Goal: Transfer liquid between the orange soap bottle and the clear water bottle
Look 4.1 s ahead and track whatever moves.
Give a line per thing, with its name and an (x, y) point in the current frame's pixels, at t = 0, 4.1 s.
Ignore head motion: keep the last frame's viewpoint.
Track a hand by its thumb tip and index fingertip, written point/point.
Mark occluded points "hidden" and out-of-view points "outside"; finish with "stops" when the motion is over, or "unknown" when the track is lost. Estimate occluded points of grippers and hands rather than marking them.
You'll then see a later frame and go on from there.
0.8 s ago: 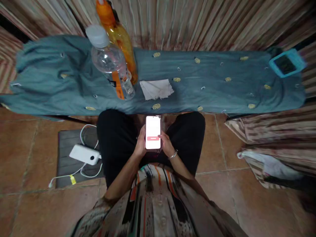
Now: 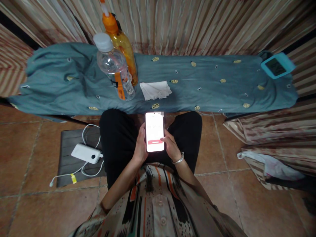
smartphone: (155, 132) (241, 83)
left hand: (143, 127)/(148, 122) (145, 125)/(160, 125)
right hand: (157, 132)/(155, 128) (143, 126)/(140, 119)

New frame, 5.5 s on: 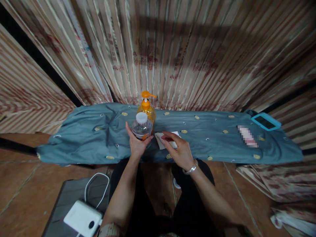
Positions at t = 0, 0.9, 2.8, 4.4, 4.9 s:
white paper tissue: (165, 140) (168, 140) (170, 139) (178, 140) (178, 140)
left hand: (153, 136)/(126, 122) (153, 136)/(129, 121) (153, 136)/(130, 121) (152, 138)/(125, 122) (175, 156)/(167, 136)
right hand: (164, 140)/(161, 133) (175, 134)/(175, 130) (162, 136)/(162, 132) unknown

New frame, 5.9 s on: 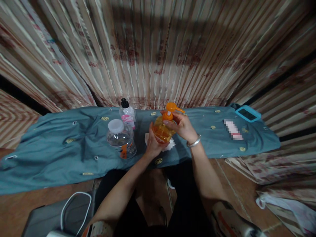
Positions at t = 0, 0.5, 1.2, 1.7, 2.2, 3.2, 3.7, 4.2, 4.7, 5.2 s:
orange pump dispenser with tube: (169, 112) (170, 113) (170, 112) (170, 112) (170, 112) (171, 112) (178, 105) (192, 91) (225, 87) (198, 105)
right hand: (161, 122)/(161, 116) (163, 123)/(169, 110) (165, 121)/(167, 112) (165, 120)/(166, 113) (164, 120)/(169, 114) (163, 122)/(167, 111) unknown

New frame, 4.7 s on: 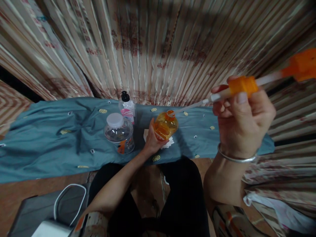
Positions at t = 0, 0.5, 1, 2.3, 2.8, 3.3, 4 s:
orange soap bottle: (165, 125) (166, 125) (165, 125) (164, 126) (164, 128) (163, 132) (158, 143)
orange pump dispenser with tube: (244, 87) (204, 104) (191, 109) (189, 123) stops
left hand: (169, 141)/(154, 119) (169, 140)/(153, 119) (169, 140)/(153, 118) (170, 142)/(152, 119) (167, 146)/(150, 124) (131, 167)/(99, 154) (134, 140)/(107, 128)

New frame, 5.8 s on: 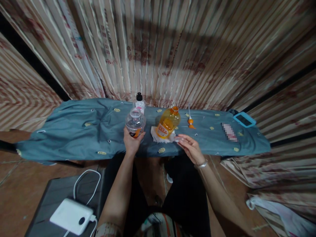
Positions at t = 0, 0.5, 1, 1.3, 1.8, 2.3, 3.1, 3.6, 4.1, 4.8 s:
orange soap bottle: (168, 123) (168, 123) (168, 123) (168, 123) (168, 123) (168, 123) hidden hidden (169, 119) (171, 118)
clear water bottle: (135, 124) (135, 123) (135, 124) (137, 128) (164, 144) (174, 148) (211, 146) (195, 146) (201, 145) (204, 145)
white bottle cap: (177, 139) (192, 135) (193, 135) (193, 135) (193, 135) (193, 135) hidden hidden hidden hidden
left hand: (144, 132)/(131, 124) (144, 133)/(130, 125) (144, 133)/(132, 126) (146, 137)/(133, 129) (174, 160)/(163, 141) (185, 167)/(172, 145) unknown
right hand: (178, 138)/(176, 134) (191, 133)/(192, 130) (187, 138)/(189, 133) (161, 153)/(161, 146) (175, 151)/(165, 151) (181, 155)/(169, 155) (214, 159)/(195, 150) (203, 156)/(188, 151) (209, 157)/(193, 150) (211, 156)/(195, 150)

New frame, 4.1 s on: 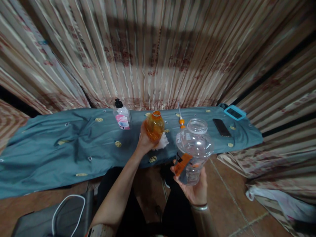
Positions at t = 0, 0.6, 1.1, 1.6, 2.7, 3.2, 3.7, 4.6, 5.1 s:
orange soap bottle: (154, 126) (157, 125) (155, 125) (158, 128) stops
clear water bottle: (193, 151) (196, 151) (191, 150) (184, 141) (187, 144) (188, 144) (191, 144) (189, 150) (187, 151)
left hand: (163, 137)/(150, 119) (164, 138)/(151, 118) (164, 140)/(147, 119) (159, 140)/(155, 123) (161, 141)/(157, 123) unknown
right hand: (202, 166)/(185, 159) (204, 164)/(187, 157) (201, 163)/(185, 158) (197, 153)/(184, 150) (203, 155)/(191, 153) (204, 155)/(191, 153) (210, 157)/(198, 153) (211, 173)/(198, 162) (211, 172)/(196, 164)

